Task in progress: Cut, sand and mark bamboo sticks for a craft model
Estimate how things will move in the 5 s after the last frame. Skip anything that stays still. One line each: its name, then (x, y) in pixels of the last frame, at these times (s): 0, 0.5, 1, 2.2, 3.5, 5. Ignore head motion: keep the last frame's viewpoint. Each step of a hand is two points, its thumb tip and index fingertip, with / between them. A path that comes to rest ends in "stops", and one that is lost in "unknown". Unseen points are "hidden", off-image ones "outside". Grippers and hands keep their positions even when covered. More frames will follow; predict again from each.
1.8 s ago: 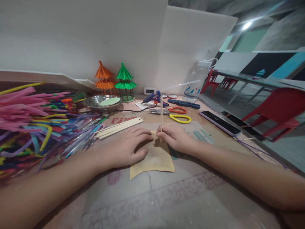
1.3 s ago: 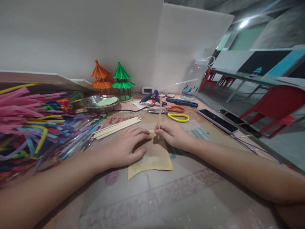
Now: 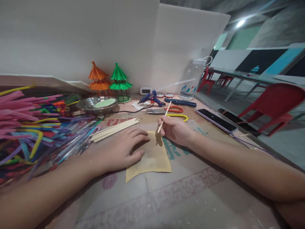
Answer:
bamboo stick: (164, 117) (151, 109) (151, 117) stops
bamboo stick: hidden hidden hidden (164, 117) (156, 115) (157, 117)
left hand: (143, 150)/(151, 142) (131, 130)/(131, 129) unknown
right hand: (160, 116)/(159, 124) (161, 117)/(161, 122) (161, 122)/(158, 119) (153, 134)/(156, 137) (153, 132)/(153, 136) (153, 132)/(152, 136)

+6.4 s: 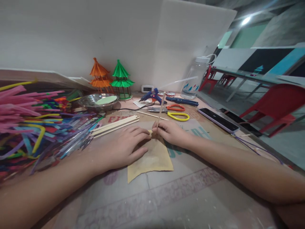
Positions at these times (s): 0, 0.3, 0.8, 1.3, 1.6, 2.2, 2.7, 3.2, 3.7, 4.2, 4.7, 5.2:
yellow sandpaper sheet: (151, 155) (151, 155) (150, 155) (151, 154) (150, 153) (148, 151) (148, 151) (143, 146) (146, 147) (146, 147) (149, 154) (149, 155)
bamboo stick: (161, 113) (160, 112) (160, 114) (169, 109) (170, 108) (153, 117) stops
bamboo stick: hidden hidden hidden hidden hidden hidden (121, 128) (118, 132) (143, 136) (136, 149) (175, 112) (168, 115)
left hand: (149, 148)/(152, 141) (149, 148)/(152, 141) (149, 148)/(152, 142) (149, 148)/(152, 140) (147, 146)/(151, 139) (123, 128)/(124, 131) (119, 128)/(121, 131) (120, 131)/(121, 137) (143, 138)/(140, 141) (142, 129)/(144, 131) (147, 150)/(149, 139) (147, 150)/(149, 140)
right hand: (154, 130)/(153, 134) (154, 130)/(154, 135) (154, 131)/(153, 135) (162, 113)/(163, 120) (163, 111)/(163, 120) (164, 121)/(160, 116) (162, 122)/(158, 118) (160, 127)/(155, 125) (160, 133)/(152, 129) (159, 131)/(159, 134) (158, 126)/(158, 129) (156, 129)/(157, 134)

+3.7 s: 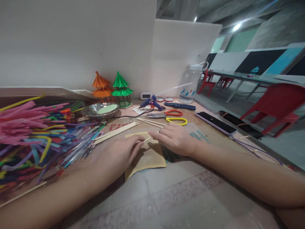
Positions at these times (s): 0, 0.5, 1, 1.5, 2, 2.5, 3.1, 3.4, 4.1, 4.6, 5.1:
yellow sandpaper sheet: (145, 153) (145, 153) (148, 160) stops
bamboo stick: (142, 142) (135, 155) (172, 118) (165, 121) (158, 123) (155, 120) (155, 121) (155, 121) (156, 124) (154, 124) (155, 122)
left hand: (142, 145)/(140, 147) (140, 136)/(143, 138) (146, 156)/(148, 145) stops
right hand: (158, 139)/(150, 135) (156, 137)/(157, 140) (156, 132)/(157, 135) (154, 135)/(155, 139) (153, 136)/(152, 140) (152, 136)/(152, 141) (152, 136)/(150, 141) (151, 136)/(151, 141) (151, 138)/(151, 143) (152, 137)/(151, 142) (152, 136)/(151, 141)

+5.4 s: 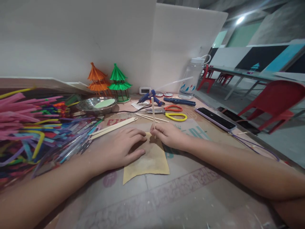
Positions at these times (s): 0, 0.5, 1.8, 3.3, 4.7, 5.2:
bamboo stick: (153, 116) (156, 116) (150, 117) (166, 110) hidden hidden
bamboo stick: hidden hidden hidden hidden (141, 137) (169, 109)
left hand: (145, 151)/(147, 142) (145, 151)/(147, 142) (145, 151)/(147, 142) (144, 151)/(146, 142) (139, 141)/(139, 137) (144, 147)/(146, 139)
right hand: (150, 131)/(150, 136) (151, 131)/(151, 136) (149, 133)/(150, 139) (158, 111)/(159, 119) (154, 133)/(150, 131) (154, 127)/(156, 133)

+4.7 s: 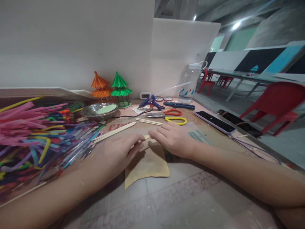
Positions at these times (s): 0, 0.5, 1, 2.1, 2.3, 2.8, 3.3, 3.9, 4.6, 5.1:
bamboo stick: (142, 142) (168, 114) (159, 125) (160, 119) (159, 117) (159, 124) (159, 117) (158, 119) (165, 116) (166, 116)
left hand: (140, 145)/(140, 142) (145, 152)/(147, 143) stops
right hand: (155, 137)/(151, 135) (154, 132)/(156, 138) (149, 141)/(152, 142) (151, 135)/(154, 139) (150, 135)/(153, 138) (149, 138)/(151, 142) (151, 135)/(153, 139) (150, 136)/(152, 141) (157, 118)/(159, 126) (159, 117)/(160, 124)

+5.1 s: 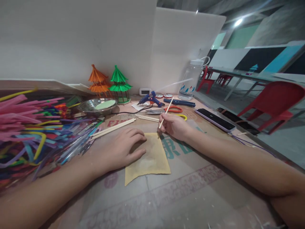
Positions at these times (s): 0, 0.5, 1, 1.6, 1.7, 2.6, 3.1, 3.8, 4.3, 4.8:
bamboo stick: (166, 113) (148, 119) hidden hidden hidden hidden hidden hidden hidden hidden
bamboo stick: hidden hidden (114, 132) (154, 135) (177, 108) (158, 118) (157, 116) (158, 118) (157, 119) (156, 117)
left hand: (146, 149)/(147, 142) (123, 131)/(123, 134) (112, 132)/(114, 133) (140, 141)/(139, 144) (140, 142)/(141, 141) (144, 149)/(146, 144) stops
right hand: (160, 113)/(161, 120) (156, 128)/(163, 131) (159, 125)/(160, 124) (158, 127)/(155, 131) (159, 122)/(158, 127) (152, 131)/(153, 136) stops

